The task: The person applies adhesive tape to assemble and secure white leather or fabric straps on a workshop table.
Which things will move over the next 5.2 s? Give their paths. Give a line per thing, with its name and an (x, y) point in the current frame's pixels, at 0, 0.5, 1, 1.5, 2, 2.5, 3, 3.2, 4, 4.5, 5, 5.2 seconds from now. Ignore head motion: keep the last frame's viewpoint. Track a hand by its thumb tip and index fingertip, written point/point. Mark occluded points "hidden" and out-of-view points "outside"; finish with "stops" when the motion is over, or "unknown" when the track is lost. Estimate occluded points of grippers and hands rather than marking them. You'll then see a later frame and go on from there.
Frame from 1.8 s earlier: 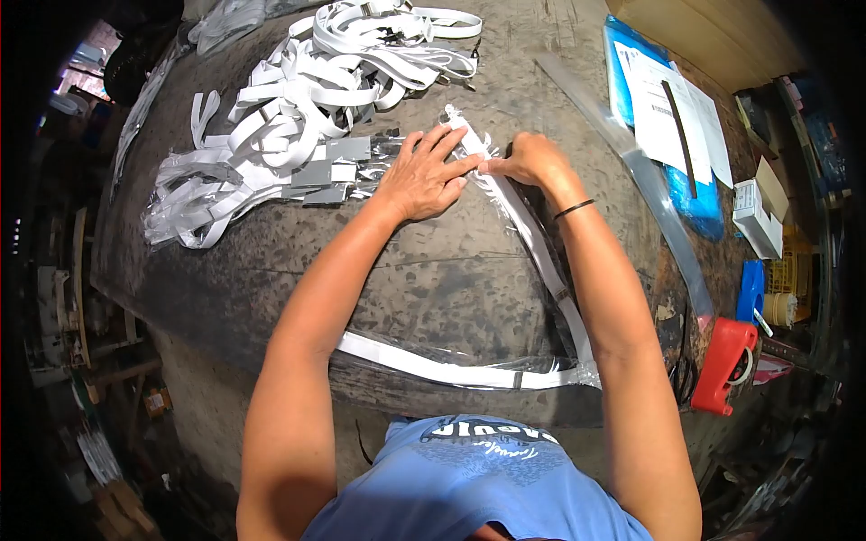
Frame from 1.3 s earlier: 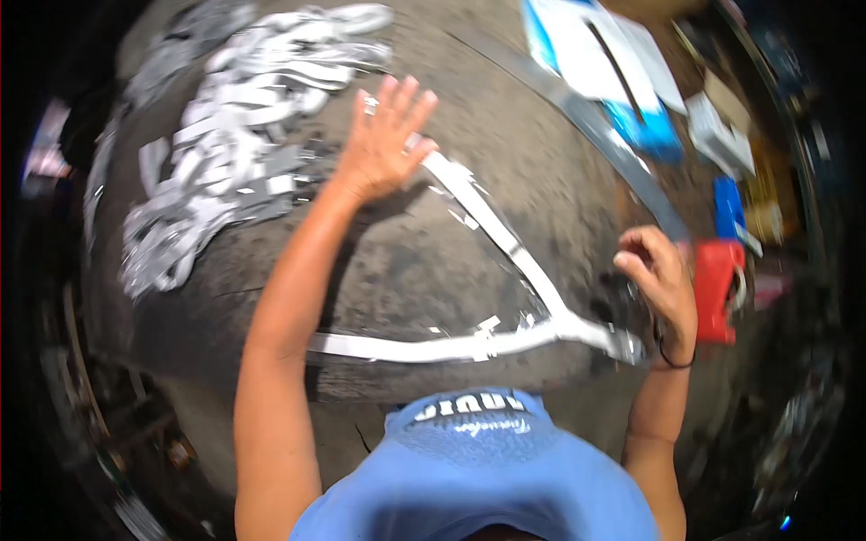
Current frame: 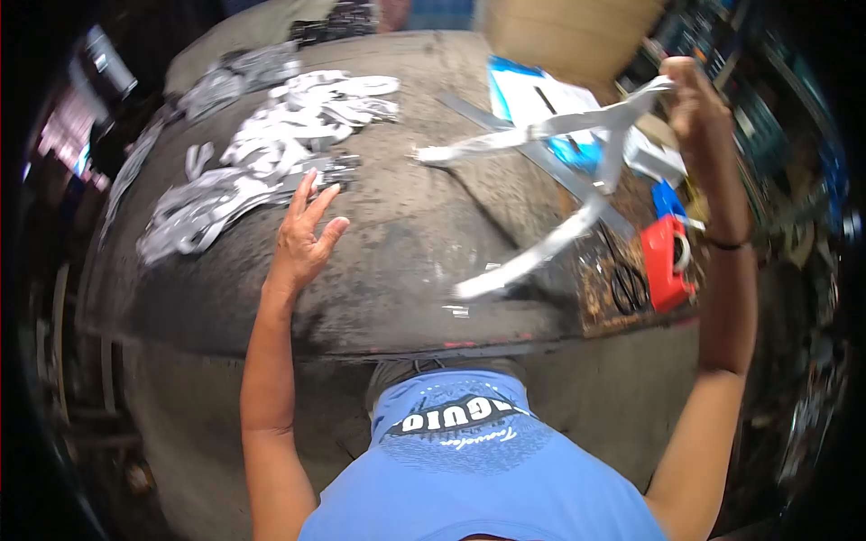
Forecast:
white suspenders in clear plastic wrap: (595, 124) (500, 15) (110, 176) (215, 200) hidden hidden hidden hidden hidden hidden hidden hidden
black scissors: (624, 277) (624, 277) (624, 277) (624, 277) (624, 277) (624, 277) (624, 277) (624, 277) (624, 277) (619, 273) (633, 269) (633, 297)
long clear plastic sleeve: hidden hidden hidden hidden hidden (557, 173) (556, 169) (566, 164) (455, 219) (482, 242) (475, 252) (481, 250)
left hand: (346, 220)/(336, 187) (223, 303)/(209, 299) (222, 305)/(209, 301) (221, 307)/(209, 301) (218, 311)/(208, 301) (212, 307)/(202, 300) (274, 305)/(253, 287) (317, 286)/(294, 262) (471, 278)/(469, 263) (545, 257)/(544, 259) (580, 248)/(576, 255) (592, 249)/(585, 257)

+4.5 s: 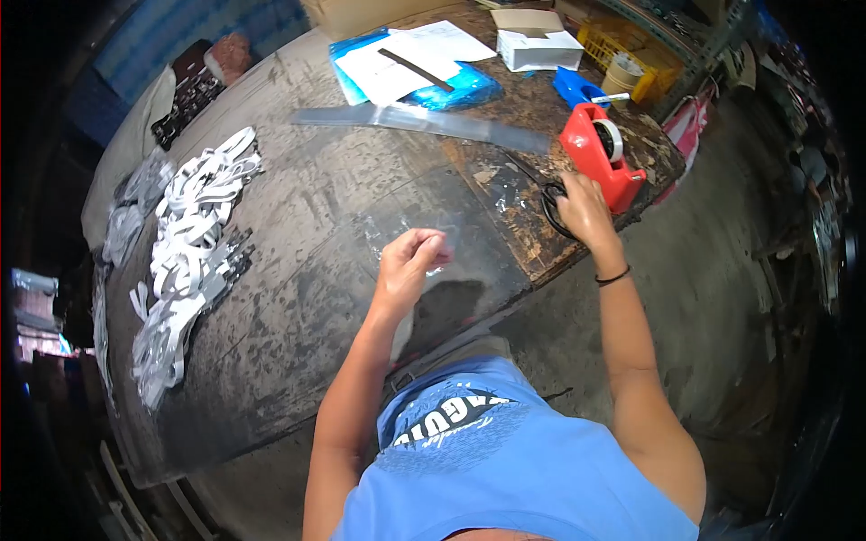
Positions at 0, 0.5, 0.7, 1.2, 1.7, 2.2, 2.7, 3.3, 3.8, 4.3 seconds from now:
black scissors: (548, 196) (563, 184) (567, 225) (535, 259) (539, 261) (540, 260) (543, 261) (544, 255) (542, 245) (539, 244)
long clear plastic sleeve: (382, 246) (381, 260) (383, 257) (380, 261) stops
left hand: (436, 238)/(442, 237) (474, 205)/(478, 212) (486, 200)/(487, 210) (493, 201)/(495, 211) (500, 206)/(502, 218) (504, 206)/(504, 218) stops
right hand: (565, 195)/(563, 173) (565, 197)/(579, 164) (571, 234)/(554, 204) (528, 281)/(525, 248) (529, 291)/(532, 246) (529, 293)/(534, 250) (533, 291)/(537, 246) (526, 282)/(535, 246) (538, 261)/(533, 242) (526, 271)/(530, 235)

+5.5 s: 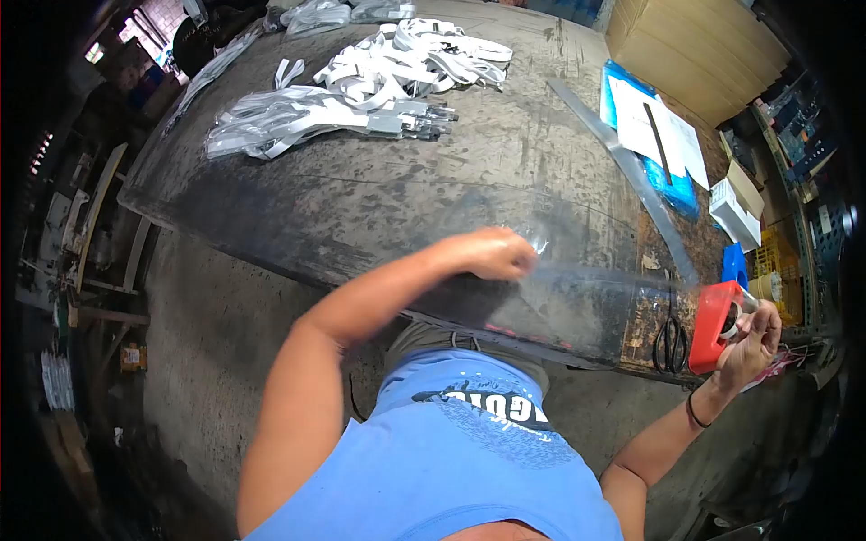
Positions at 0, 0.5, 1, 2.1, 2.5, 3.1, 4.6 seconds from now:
long clear plastic sleeve: (575, 277) (459, 201) (493, 242) stops
long clear plastic sleeve: hidden hidden hidden (658, 172) (605, 142) (588, 226) (606, 233)
left hand: (518, 273)/(523, 271) (302, 169)/(300, 162) (258, 208)/(271, 179) (493, 122)/(507, 84) (638, 197)/(653, 168) (648, 266)/(638, 273) (681, 285)/(671, 292)
right hand: (763, 309)/(759, 302) (628, 233)/(607, 236) (583, 243)/(588, 232) (710, 192)/(713, 194) (643, 189)/(648, 187) (680, 305)/(693, 293) (674, 342)/(660, 324)

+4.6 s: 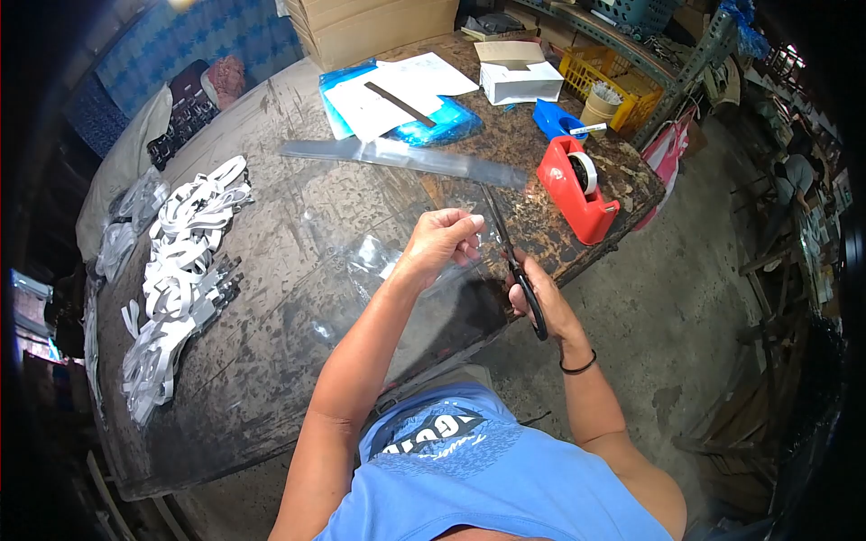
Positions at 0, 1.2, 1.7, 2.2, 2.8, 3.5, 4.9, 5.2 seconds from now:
black scissors: (516, 266) (523, 269) (524, 268) (531, 227) (540, 238) stops
long clear plastic sleeve: (369, 257) (375, 258) (375, 257) (366, 259) (350, 263) (268, 307) (308, 279) (308, 279)
white Y-shaped suspenders: hidden hidden hidden hidden hidden hidden (92, 226) (95, 184)
left hand: (479, 218)/(478, 231) (492, 228)/(490, 239) (494, 229)/(492, 240) (482, 228)/(482, 237) (433, 292)/(437, 286) (178, 366)/(172, 367) (74, 213)/(78, 220) (78, 174)/(79, 171)
right hand: (526, 264)/(507, 256) (509, 290)/(514, 254) (508, 283)/(514, 251) (534, 251)/(548, 223) (500, 155)/(496, 159) (352, 221)/(358, 225) (350, 222)/(356, 223) (214, 172)/(204, 134)

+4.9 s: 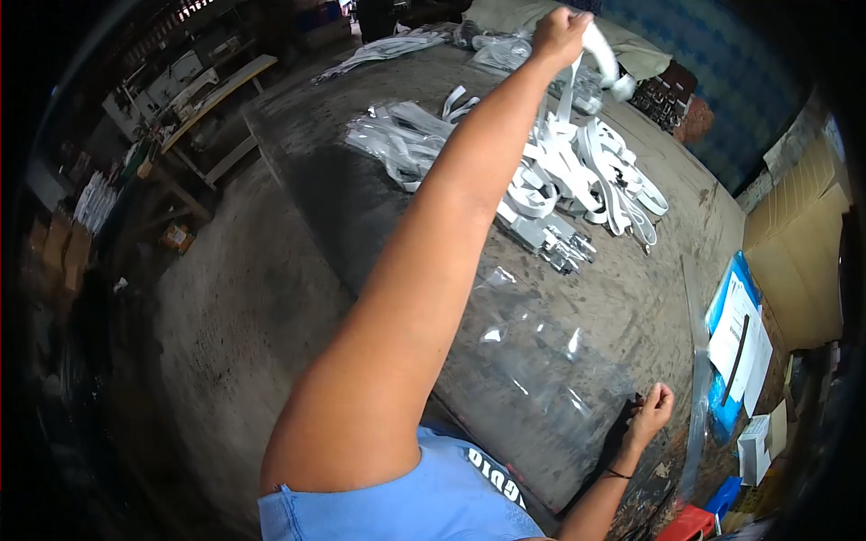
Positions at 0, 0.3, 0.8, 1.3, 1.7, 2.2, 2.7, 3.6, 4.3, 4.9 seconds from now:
long clear plastic sleeve: (507, 379) (507, 379) (507, 379) (507, 379) (507, 379) (560, 411) (565, 407) (526, 372) (522, 371) (517, 374)
white Y-shaped suspenders: (585, 54) (692, 98) (706, 236) (698, 237) (659, 295) (648, 334) (648, 334) (648, 323) (641, 319) (640, 319)
left hand: (588, 21)/(575, 25) (705, 72)/(693, 60) (770, 198)/(745, 95) (627, 262)/(630, 248) (529, 201)/(569, 174) (565, 417)/(586, 394) (562, 433)/(581, 413) (567, 426)/(567, 420) stops
right hand: (652, 386)/(649, 386) (727, 300)/(759, 281) (764, 162)/(769, 123) unknown

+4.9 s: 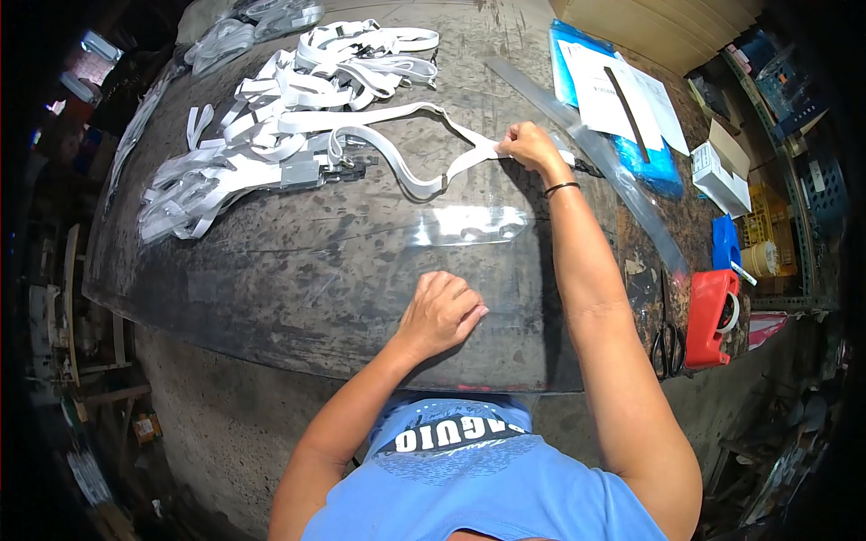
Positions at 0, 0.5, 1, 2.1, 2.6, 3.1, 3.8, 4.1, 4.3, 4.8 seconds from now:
long clear plastic sleeve: (402, 298) (398, 297) (395, 295) (400, 310) (374, 296) (393, 314) (391, 326) (391, 323) (389, 320) (375, 315)
white Y-shaped suspenders: (480, 149) (481, 149) (482, 148) (452, 139) (483, 153) stops
left hand: (482, 312)/(475, 305) (482, 311)/(475, 307) (481, 311)/(475, 306) (482, 312)/(474, 306) (463, 294)/(454, 293) (477, 310)/(475, 298) (483, 325)/(480, 318) (483, 319)/(477, 314) (479, 315)/(472, 310) (482, 325)/(472, 323)
right hand: (500, 150)/(509, 149) (500, 146)/(510, 147) (521, 135)/(515, 137) (402, 181)/(411, 148) (487, 284)/(486, 273) (493, 314)/(502, 304) (487, 323)/(499, 318) (487, 327)/(497, 319) (484, 327)/(494, 320) (486, 332)/(495, 329)

